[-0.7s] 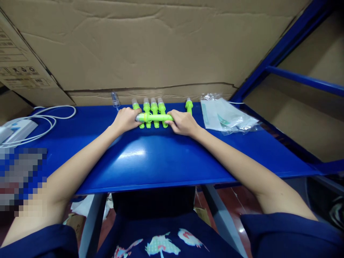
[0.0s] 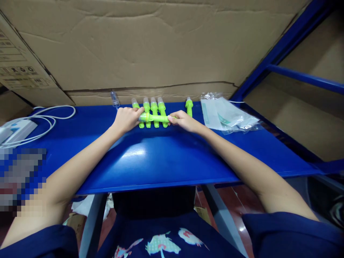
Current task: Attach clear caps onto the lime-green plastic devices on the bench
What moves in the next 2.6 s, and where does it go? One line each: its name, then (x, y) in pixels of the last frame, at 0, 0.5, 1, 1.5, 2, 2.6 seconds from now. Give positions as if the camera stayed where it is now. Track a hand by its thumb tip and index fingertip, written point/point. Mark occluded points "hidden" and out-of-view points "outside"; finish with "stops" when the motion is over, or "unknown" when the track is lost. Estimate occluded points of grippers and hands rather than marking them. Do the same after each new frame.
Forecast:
lime-green plastic device: (159, 118) (160, 122) (164, 123) (162, 123) stops
clear plastic cap: (142, 117) (142, 116) (148, 120) (146, 122) (147, 125) (149, 121)
left hand: (139, 118)/(140, 112) (138, 112)/(142, 112) (142, 120)/(146, 115) (142, 128)/(140, 125) (145, 129)/(141, 126) (143, 119)/(147, 116)
right hand: (164, 117)/(169, 126) (165, 121)/(169, 128) (160, 125)/(166, 132) (159, 125)/(163, 123) (158, 128)/(162, 127) (158, 128)/(165, 129)

